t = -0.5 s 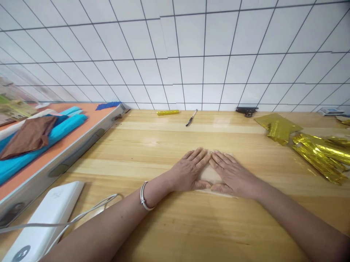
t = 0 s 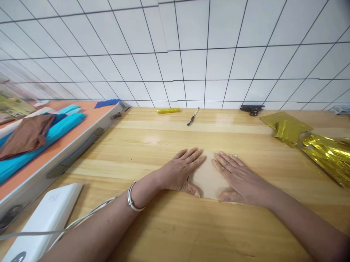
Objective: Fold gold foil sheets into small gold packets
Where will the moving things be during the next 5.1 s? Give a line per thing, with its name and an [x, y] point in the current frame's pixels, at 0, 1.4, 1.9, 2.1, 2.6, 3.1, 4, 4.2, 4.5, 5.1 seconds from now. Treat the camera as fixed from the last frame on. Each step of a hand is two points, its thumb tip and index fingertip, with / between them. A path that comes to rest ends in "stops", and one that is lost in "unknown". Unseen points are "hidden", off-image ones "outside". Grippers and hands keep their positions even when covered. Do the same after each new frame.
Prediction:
gold foil sheet with tan paper backing: [212, 177] [217, 157] [213, 140] [211, 140] [213, 142] [212, 141] [218, 143] [218, 144] [215, 146] [208, 147]
left hand: [196, 195]/[205, 157] [215, 171]/[212, 149] [212, 143]/[206, 129] [212, 139]/[207, 128] [212, 144]/[207, 130] [212, 130]/[214, 122] [218, 138]/[213, 125] [217, 139]/[212, 128] [216, 145]/[212, 131] [208, 159]/[202, 139]
right hand: [222, 198]/[215, 162] [194, 157]/[196, 149] [205, 130]/[203, 127] unknown

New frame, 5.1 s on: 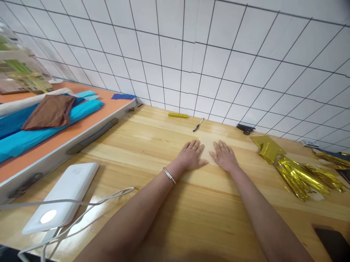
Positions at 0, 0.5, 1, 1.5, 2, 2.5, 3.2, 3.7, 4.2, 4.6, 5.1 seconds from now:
gold foil sheet with tan paper backing: [208, 153] [204, 162] [202, 175] [200, 177] [198, 185] [198, 173] [202, 165] stops
left hand: [207, 162]/[204, 146] [206, 168]/[211, 157] [200, 200]/[202, 176] [198, 183]/[193, 183] [193, 204]/[199, 173] [191, 195]/[195, 168] [192, 166]/[189, 171] [194, 163]/[189, 164] [195, 163]/[195, 160] [210, 186]/[207, 167] [210, 188]/[210, 167]
right hand: [212, 153]/[215, 143] [206, 167]/[209, 153] [210, 195]/[206, 176] [211, 185]/[208, 186] [204, 195]/[202, 176] [206, 189]/[204, 166] [217, 171]/[215, 171] [214, 166]/[217, 163] stops

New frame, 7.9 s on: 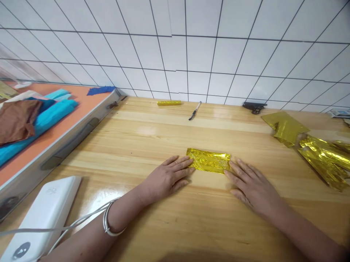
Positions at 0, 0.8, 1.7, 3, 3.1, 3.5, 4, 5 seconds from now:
gold foil sheet with tan paper backing: [208, 161] [208, 161] [208, 161] [208, 162] [208, 162] [207, 161] [211, 160] [220, 170]
left hand: [188, 183]/[196, 170] [185, 177]/[193, 169] [182, 177]/[191, 168] [190, 173]/[189, 177] [190, 172]/[188, 177] [189, 167]/[186, 170] [202, 166]/[200, 166] [216, 164]/[211, 167]
right hand: [232, 188]/[226, 173] [231, 187]/[226, 173] [234, 188]/[227, 173] [228, 176]/[227, 179] [227, 176]/[227, 179] [224, 174]/[225, 175] [225, 168]/[222, 169] [230, 168]/[227, 168]

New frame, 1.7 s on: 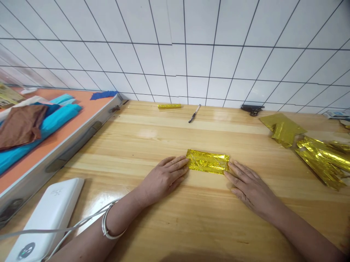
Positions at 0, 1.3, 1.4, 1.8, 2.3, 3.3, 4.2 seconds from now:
gold foil sheet with tan paper backing: [208, 162] [208, 162] [208, 163] [207, 162] [210, 161] [219, 170] [224, 167]
left hand: [182, 178]/[191, 169] [190, 173]/[189, 178] [190, 172]/[189, 177] [189, 168]/[187, 171] [202, 166]/[199, 167] [216, 164]/[211, 168] [214, 160]/[211, 164]
right hand: [234, 188]/[226, 173] [227, 176]/[226, 179] [226, 176]/[226, 179] [223, 174]/[224, 175] [225, 168]/[221, 170] [229, 168]/[226, 168] [240, 162]/[238, 164]

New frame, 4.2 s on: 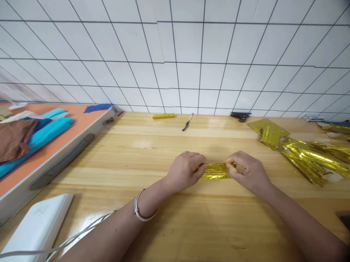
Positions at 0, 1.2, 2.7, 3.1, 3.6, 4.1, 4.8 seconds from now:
gold foil sheet with tan paper backing: [215, 171] [212, 169] [214, 170] [213, 166] [213, 166] [213, 161] [211, 165]
left hand: [205, 165]/[204, 169] [203, 163]/[203, 166] [194, 157]/[197, 160] [190, 155]/[193, 158] [190, 156]/[192, 158] [190, 154]/[195, 154] [192, 169]/[195, 173]
right hand: [230, 165]/[228, 167] [228, 163]/[225, 152] [228, 165]/[226, 165] [229, 163]/[230, 165] [229, 163]/[230, 164] [231, 162]/[229, 161] [227, 172]/[224, 176]

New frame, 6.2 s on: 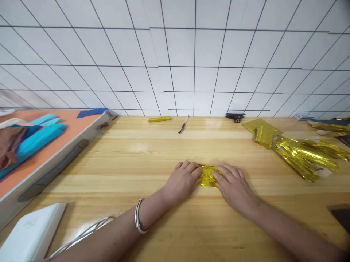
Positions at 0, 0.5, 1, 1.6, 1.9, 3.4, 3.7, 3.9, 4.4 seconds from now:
gold foil sheet with tan paper backing: [208, 175] [208, 172] [207, 174] [207, 174] [207, 174] [208, 168] stops
left hand: [201, 177]/[203, 171] [198, 195]/[206, 187] [193, 196]/[198, 192] [174, 195]/[183, 193] [174, 194]/[182, 191] [191, 171]/[193, 154] [190, 171]/[194, 155] [190, 170]/[196, 157] [191, 171]/[195, 161]
right hand: [220, 182]/[213, 173] [215, 198]/[209, 187] [217, 197]/[212, 186] [240, 197]/[229, 185] unknown

